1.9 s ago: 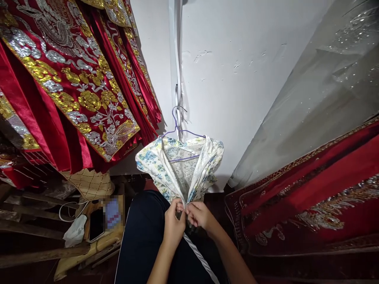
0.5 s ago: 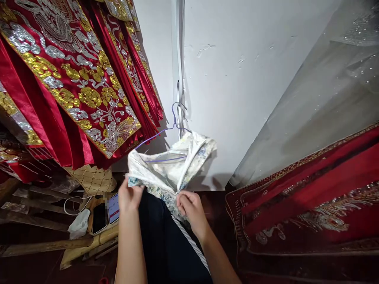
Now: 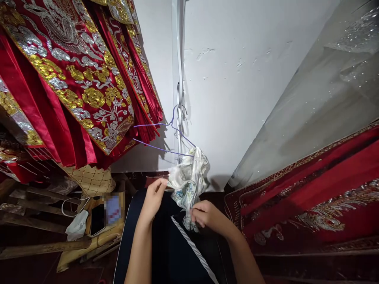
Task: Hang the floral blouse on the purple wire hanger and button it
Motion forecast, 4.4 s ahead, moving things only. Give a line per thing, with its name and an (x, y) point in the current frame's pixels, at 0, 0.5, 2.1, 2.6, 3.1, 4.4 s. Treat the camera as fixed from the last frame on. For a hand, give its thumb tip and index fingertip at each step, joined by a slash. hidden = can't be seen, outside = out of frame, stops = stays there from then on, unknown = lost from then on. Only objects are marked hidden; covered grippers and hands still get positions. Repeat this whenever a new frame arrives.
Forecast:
white floral blouse: (189, 185) (191, 211) (177, 184) (190, 175) (186, 174) (182, 159)
purple wire hanger: (167, 136) (167, 136) (190, 140) (177, 136) (176, 133) (198, 123)
left hand: (168, 182)/(171, 188) (191, 190)/(195, 177) (158, 145)/(161, 138) (151, 137)/(152, 138) (149, 142)/(150, 142) (153, 160)/(164, 166)
right hand: (192, 207)/(195, 218) (193, 194)/(184, 198) (198, 169)/(192, 163) (226, 150)/(229, 151) (235, 140)/(218, 140) (212, 148)/(221, 129)

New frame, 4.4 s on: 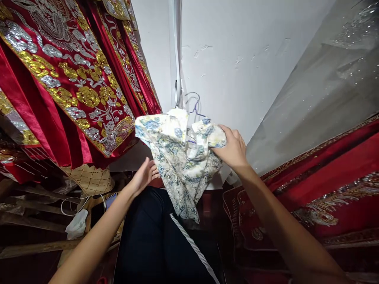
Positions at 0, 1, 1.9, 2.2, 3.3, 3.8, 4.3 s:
white floral blouse: (181, 158) (171, 169) (179, 167) (179, 166) (181, 173) (185, 169) (200, 202)
purple wire hanger: (195, 122) (179, 133) stops
left hand: (152, 159)/(162, 165) (168, 195)/(166, 186) (182, 196)/(182, 194) (180, 193)/(181, 191) (174, 149)/(176, 151) (146, 173)/(149, 178) (197, 187)/(201, 191)
right hand: (210, 147)/(219, 127) (179, 188)/(177, 190) (182, 195)/(179, 204) (187, 163)/(185, 169) (179, 153)/(178, 160) (188, 183)/(186, 191) (205, 183)/(203, 192)

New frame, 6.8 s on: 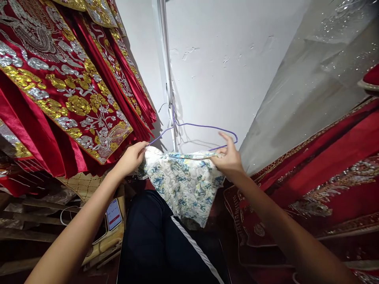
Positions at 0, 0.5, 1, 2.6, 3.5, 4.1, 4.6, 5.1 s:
white floral blouse: (184, 180) (192, 172) (189, 174) (178, 180) (179, 168) (174, 166) (182, 169) (181, 170)
purple wire hanger: (187, 136) (176, 130) (175, 133) (161, 139) (174, 139) (169, 133) stops
left hand: (146, 150)/(152, 147) (144, 143)/(145, 142) (145, 146)/(144, 151) (137, 142)/(140, 142) (185, 191)/(180, 199) (185, 195)/(187, 194) (183, 159)/(172, 152) (175, 144)/(166, 137)
right hand: (212, 156)/(219, 135) (216, 141)/(213, 145) (233, 134)/(216, 143) unknown

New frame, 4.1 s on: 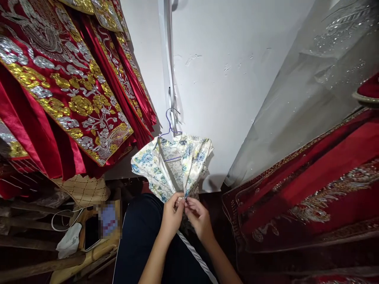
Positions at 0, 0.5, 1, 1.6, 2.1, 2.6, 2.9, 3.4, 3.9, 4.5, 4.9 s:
white floral blouse: (175, 170) (182, 173) (183, 174) (185, 172) (199, 174) (187, 175) (180, 177) (189, 194) (189, 212) (171, 188) (174, 188)
purple wire hanger: (171, 139) (171, 139) (171, 139) (171, 139) (182, 142) (176, 142) (170, 141) stops
left hand: (186, 200)/(187, 199) (185, 163)/(174, 156) (177, 148)/(168, 140) (178, 172)/(179, 163) (170, 156)/(167, 160) (144, 149)/(147, 151) (141, 156)/(142, 154) (178, 172)/(177, 174) (169, 174)/(180, 174) (146, 197)/(139, 206) (142, 178)/(142, 183)
right hand: (187, 204)/(187, 199) (185, 199)/(189, 207) (188, 171)/(185, 160) (200, 130)/(198, 136) (258, 152)/(258, 160) (235, 153)/(233, 158) (204, 152)/(201, 155) (219, 169)/(218, 175) (181, 192)/(176, 186) (184, 152)/(181, 147) (196, 162)/(200, 165)

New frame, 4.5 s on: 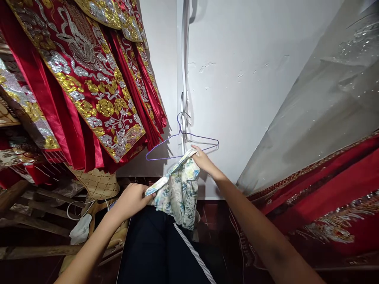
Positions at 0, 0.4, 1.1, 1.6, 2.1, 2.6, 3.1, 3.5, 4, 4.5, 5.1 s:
white floral blouse: (179, 189) (182, 190) (200, 184) (201, 180) (198, 182) (186, 236) (182, 183) (177, 174) (177, 178) (176, 178) (183, 173)
purple wire hanger: (182, 142) (182, 142) (199, 142) (183, 138) (184, 140) (154, 183) (191, 149) (185, 140) (188, 140) stops
left hand: (155, 195)/(148, 203) (152, 177)/(151, 182) (160, 154)/(168, 151) (152, 150)/(153, 149) (158, 151)/(159, 151) (157, 149)/(170, 153) (164, 163)/(168, 166) (168, 186)/(164, 180) (175, 203)/(176, 197) (176, 205)/(180, 200) (188, 209)/(186, 207)
right hand: (193, 155)/(190, 150) (205, 166)/(209, 169) (229, 152)/(245, 134) (231, 146)/(237, 151) (238, 141)/(222, 143) (197, 187)/(190, 164) (216, 170)/(219, 150) (208, 161)/(209, 137) (186, 196)/(185, 207) (187, 195)/(188, 201) (184, 206)/(184, 216)

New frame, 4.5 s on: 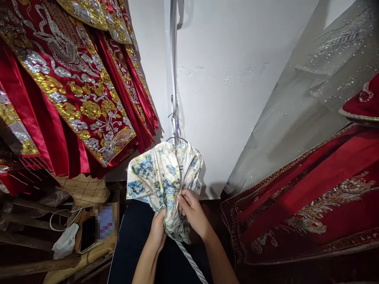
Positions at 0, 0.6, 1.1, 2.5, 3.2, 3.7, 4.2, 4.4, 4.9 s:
white floral blouse: (167, 180) (174, 174) (174, 176) (193, 210) (174, 191) (173, 199) (175, 192) (182, 190) (192, 182)
purple wire hanger: (176, 140) (176, 140) (176, 140) (176, 140) (176, 140) (176, 140) (188, 152) (181, 148) (176, 139)
left hand: (167, 207)/(171, 202) (178, 211)/(176, 208) (182, 200)/(183, 198) (188, 190)/(190, 191) (155, 196)/(153, 204) (143, 192)/(140, 195) (152, 156)/(155, 152) (147, 151)/(154, 147) (146, 143)/(146, 149)
right hand: (178, 196)/(178, 202) (174, 208)/(174, 218) (186, 149)/(185, 156) (195, 185)/(184, 189) (188, 152)/(185, 149) (202, 170)/(204, 170) (194, 180)/(190, 178) (210, 169)/(217, 148) (218, 143)/(207, 150)

